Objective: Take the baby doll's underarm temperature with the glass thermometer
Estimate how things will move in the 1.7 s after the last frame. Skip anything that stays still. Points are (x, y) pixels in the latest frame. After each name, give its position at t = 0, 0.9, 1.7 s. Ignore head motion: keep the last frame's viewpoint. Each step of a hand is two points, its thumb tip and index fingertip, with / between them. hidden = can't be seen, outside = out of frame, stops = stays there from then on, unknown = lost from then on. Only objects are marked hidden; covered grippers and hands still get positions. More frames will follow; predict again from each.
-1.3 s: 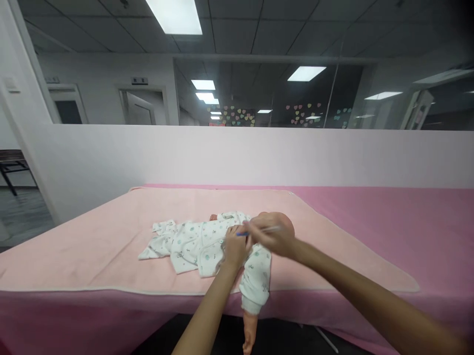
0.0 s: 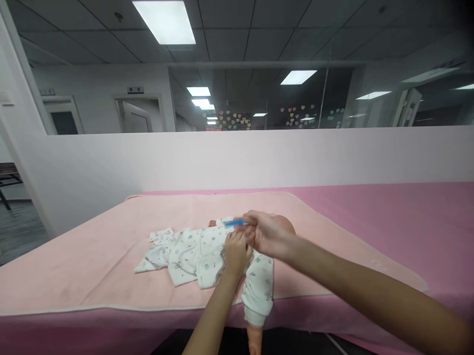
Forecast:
glass thermometer with blue end: (273, 197) (300, 172) (295, 211)

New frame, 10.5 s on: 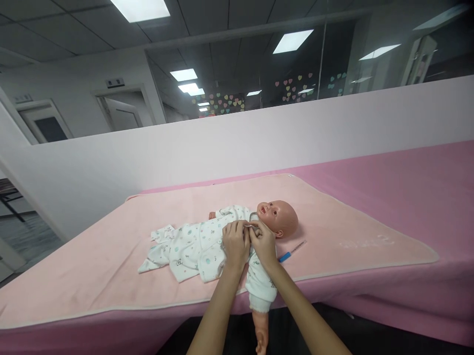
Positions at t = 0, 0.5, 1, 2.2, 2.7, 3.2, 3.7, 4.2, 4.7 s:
left hand: (246, 228)/(248, 226) (247, 230)/(248, 227) (225, 236)/(228, 231) (230, 236)/(234, 236) (230, 236)/(233, 234) (226, 237)/(230, 236) (217, 246)/(223, 245) (214, 242)/(219, 243) (220, 245)/(221, 238)
right hand: (252, 229)/(248, 226) (253, 227)/(249, 227) (256, 226)/(253, 225) (238, 236)/(231, 234) (237, 235)/(232, 232) (238, 235)/(233, 233) (240, 234)/(238, 235) stops

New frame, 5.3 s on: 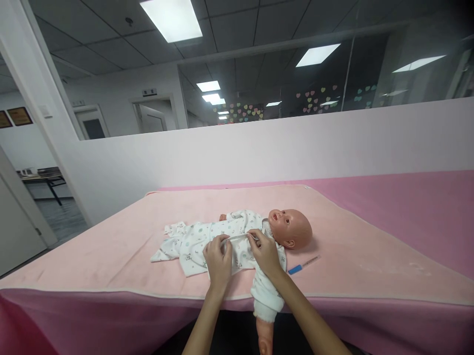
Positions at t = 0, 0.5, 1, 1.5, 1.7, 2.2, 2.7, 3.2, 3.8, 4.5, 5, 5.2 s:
left hand: (228, 242)/(229, 239) (226, 240)/(221, 234) (232, 245)/(234, 240) (232, 243)/(233, 241) (231, 242)/(232, 240) (233, 241)/(234, 241) (233, 241)/(234, 240) (232, 243)/(232, 242) (230, 241)/(228, 237) (226, 239)/(227, 235) (211, 247)/(216, 235) (212, 236)/(217, 225)
right hand: (250, 235)/(247, 237) (250, 235)/(248, 238) (253, 234)/(250, 237) (252, 235)/(250, 237) (252, 235)/(250, 237) (252, 235)/(250, 237) (252, 235)/(249, 237) (252, 235)/(249, 237) (252, 235)/(249, 237) (251, 235)/(249, 238) (272, 236)/(267, 230) (300, 245)/(295, 240)

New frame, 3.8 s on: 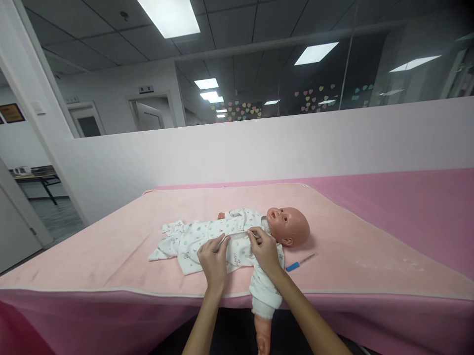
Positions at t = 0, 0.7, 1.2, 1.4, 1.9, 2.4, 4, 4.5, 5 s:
white patterned baby onesie: (216, 245) (217, 245) (220, 243) (220, 243) (226, 245) stops
left hand: (228, 239)/(227, 235) (224, 238)/(225, 234) (209, 246)/(214, 234) (211, 234)/(215, 224) (257, 235)/(257, 227) (236, 208)/(236, 211) (241, 200)/(240, 199) (241, 205)/(244, 206) (212, 202)/(220, 206)
right hand: (250, 233)/(248, 235) (250, 233)/(247, 236) (270, 235)/(265, 228) (298, 243)/(293, 238) (323, 260)/(313, 247) (322, 254)/(312, 256) (253, 213)/(252, 200) (241, 208)/(245, 204) (257, 202)/(258, 206)

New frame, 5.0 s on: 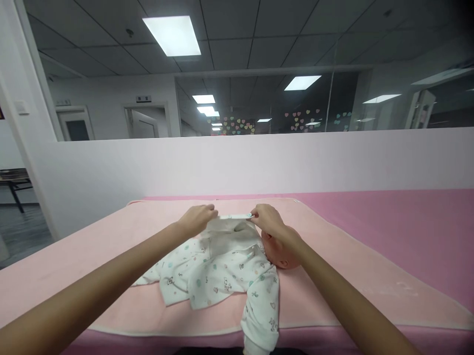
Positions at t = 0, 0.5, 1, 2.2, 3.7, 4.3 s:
left hand: (204, 217)/(212, 222) (234, 219)/(235, 222) (230, 223)/(226, 233) stops
right hand: (251, 218)/(252, 222) (274, 228)/(268, 228) (286, 221)/(279, 222) (291, 223)/(283, 224) (298, 219)/(288, 221) (298, 220)/(288, 221)

